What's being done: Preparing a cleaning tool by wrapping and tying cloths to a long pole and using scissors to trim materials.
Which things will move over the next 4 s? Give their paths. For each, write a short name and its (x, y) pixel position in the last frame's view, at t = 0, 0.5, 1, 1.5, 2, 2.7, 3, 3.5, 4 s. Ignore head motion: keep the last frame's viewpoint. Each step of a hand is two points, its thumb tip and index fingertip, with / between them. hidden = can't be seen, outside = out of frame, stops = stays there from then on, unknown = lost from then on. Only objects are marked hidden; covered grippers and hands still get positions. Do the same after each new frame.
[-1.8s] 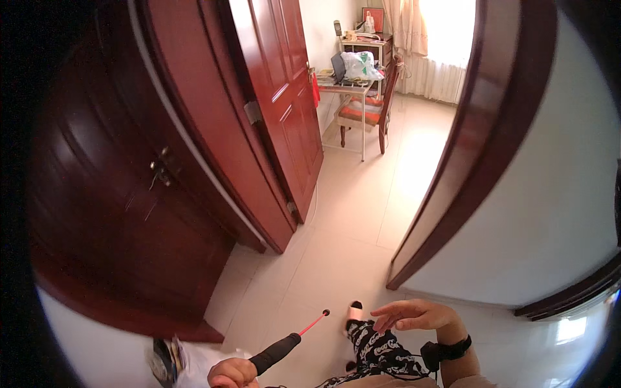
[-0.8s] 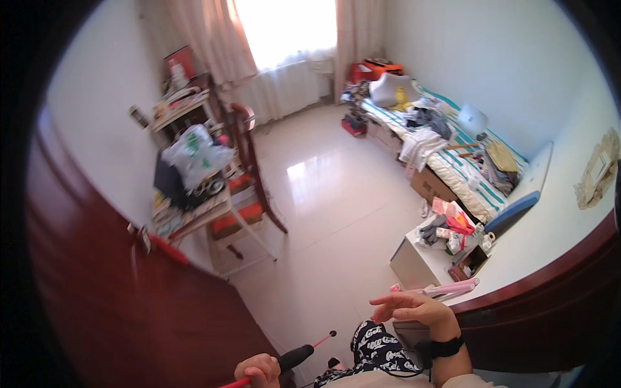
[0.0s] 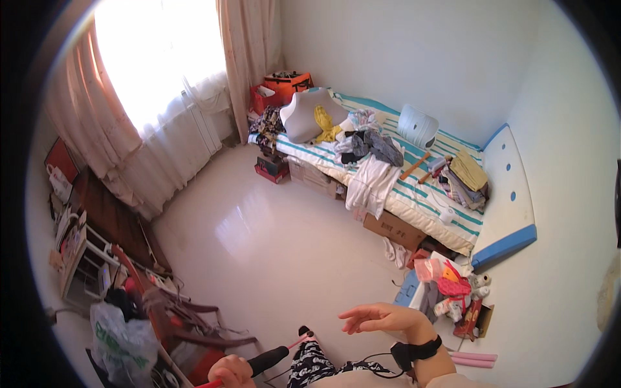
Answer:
long red pole with black grips: (254, 366) (211, 227) (137, 182) (81, 199) (84, 203) (115, 208) (134, 195) (148, 191) (154, 190)
left hand: (224, 368)/(241, 380) (170, 217)/(182, 237) (160, 177)/(171, 190) (143, 182)/(155, 190) (132, 193)/(143, 195) (127, 209)/(136, 207) (130, 207)/(139, 203) (141, 179)/(145, 177) (147, 169)/(149, 168)
right hand: (364, 323)/(345, 313) (370, 232)/(364, 236) (310, 161)/(309, 165) (239, 131)/(237, 135) (203, 122)/(201, 126) (140, 179)/(142, 184) (133, 200)/(134, 205) (128, 216)/(121, 220) (130, 215)/(122, 219)

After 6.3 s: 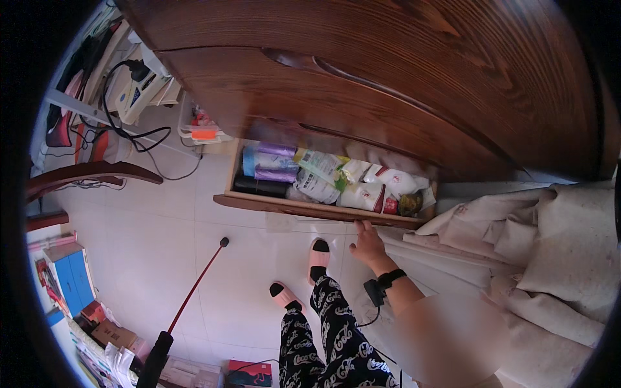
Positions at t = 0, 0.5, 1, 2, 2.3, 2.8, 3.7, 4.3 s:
wooden drawer full of household supplies: (320, 209) (335, 221) stops
white and red plastic packet: (365, 197) (365, 197) (378, 201) outside outside outside outside outside
right hand: (353, 243)/(359, 220) (379, 201)/(384, 205) (392, 208)/(397, 209) unknown

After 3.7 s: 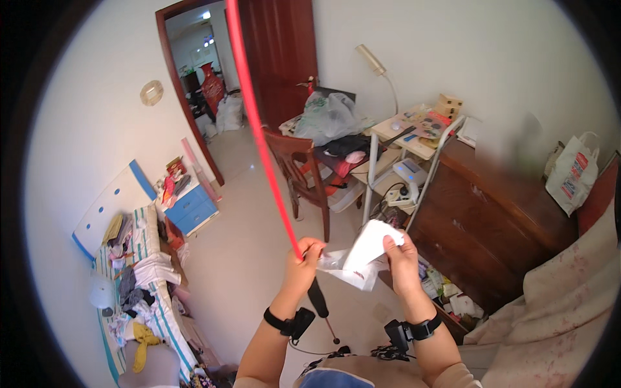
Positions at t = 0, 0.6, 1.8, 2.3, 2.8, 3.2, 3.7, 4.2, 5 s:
long red pole with black grips: (258, 136) (271, 81) (215, 140) (132, 221) (106, 209) (97, 219) (121, 164) (147, 112) (177, 88)
white and red plastic packet: (344, 272) (345, 279) hidden hidden hidden (228, 197) (220, 160) (226, 130) (249, 99)
white cleaning cloth: (371, 244) (371, 309) (285, 220) (179, 232) (184, 234) (166, 223) (181, 163) (199, 120) (213, 97)
left hand: (320, 243)/(323, 247) (338, 257)/(342, 257) (282, 222)/(278, 213) (193, 241)/(194, 235) (175, 228)/(171, 223) (158, 220)/(155, 216) (175, 164)/(175, 162) (197, 119)/(200, 120) (211, 96)/(210, 96)
right hand: (385, 238)/(382, 235) (357, 280)/(352, 274) (289, 205)/(282, 183) (533, 169)/(549, 161) (481, 189)/(487, 191) (234, 202)/(235, 196) (220, 158)/(221, 156) (225, 127)/(226, 127) (251, 92)/(251, 96)

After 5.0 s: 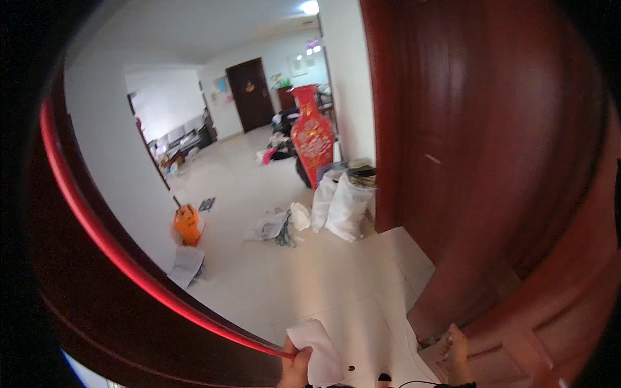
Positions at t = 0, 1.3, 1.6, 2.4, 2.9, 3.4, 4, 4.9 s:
long red pole with black grips: (141, 276) (130, 202) (137, 209) (138, 167) (189, 153) (197, 144) (175, 139) (167, 139)
white and red plastic packet: (441, 349) (251, 176) (237, 174) hidden hidden hidden hidden (206, 137)
white cleaning cloth: (318, 351) (180, 215) (172, 209) (175, 168) (183, 154) (185, 143) (192, 140) (179, 143)
left hand: (307, 346)/(303, 325) (182, 214)/(174, 217) (171, 207)/(170, 212) (172, 171)/(172, 168) (183, 158)/(181, 155) (191, 145)/(188, 143) (190, 139)/(188, 141) (178, 142)/(177, 144)
right hand: (455, 321)/(448, 336) (255, 169)/(260, 174) (246, 166)/(248, 171) (217, 160)/(218, 163) (251, 152)/(248, 157) (245, 136)/(244, 139) (251, 132)/(249, 133) (209, 139)/(208, 139)

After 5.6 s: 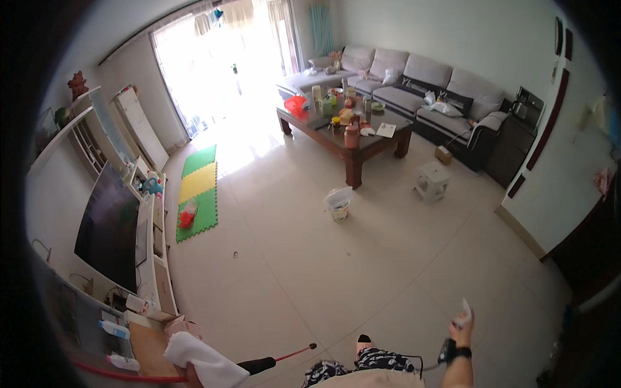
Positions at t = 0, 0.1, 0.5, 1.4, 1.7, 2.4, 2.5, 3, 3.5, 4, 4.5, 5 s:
long red pole with black grips: (141, 378) (145, 369) (146, 282) (248, 175) (249, 166) (203, 119) (217, 124) (445, 151) hidden hidden hidden hidden
white and red plastic packet: (465, 312) (442, 276) (358, 220) (344, 199) (331, 196) (331, 196) (331, 196) hidden hidden hidden hidden hidden
white cleaning cloth: (206, 361) (201, 348) (204, 271) (209, 153) (216, 148) (260, 154) (270, 161) (351, 293) outside outside hidden hidden
left hand: (195, 366)/(177, 350) (198, 355)/(173, 341) (203, 273)/(183, 266) (239, 169)/(226, 167) (241, 161)/(231, 160) (260, 152)/(265, 153) (269, 159)/(278, 157) (353, 260)/(361, 264) outside outside unknown
right hand: (460, 313)/(459, 312) (444, 273)/(438, 275) (364, 224)/(362, 226) (349, 199)/(353, 199) (347, 200)/(353, 202) (316, 177)/(319, 179) (302, 170)/(308, 172) (361, 292)/(373, 291) outside outside unknown

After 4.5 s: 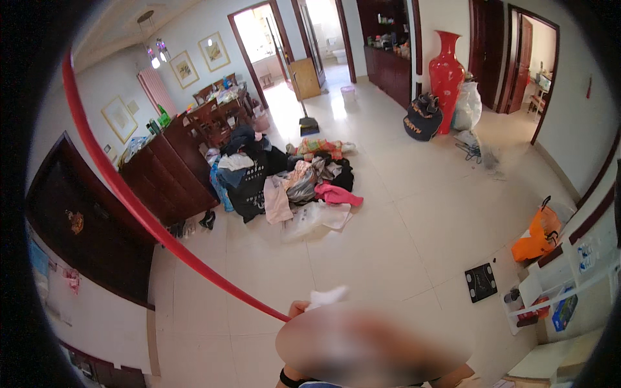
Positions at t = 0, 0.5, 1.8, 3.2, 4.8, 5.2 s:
long red pole with black grips: (146, 218) (177, 180) (376, 62) (529, 111) (594, 125) hidden
white cleaning cloth: (330, 301) (329, 225) (465, 148) (539, 93) (598, 148) (611, 171)
left hand: (319, 315)/(309, 308) (332, 244)/(324, 236) (432, 138)/(427, 134) (518, 91)/(517, 92) (597, 146)/(595, 149) (614, 170)/(612, 173)
right hand: (353, 357)/(343, 334) (338, 248)/(344, 238) (492, 151)/(486, 149) (562, 89)/(553, 86) (598, 146)/(598, 147) (612, 177)/(613, 179)

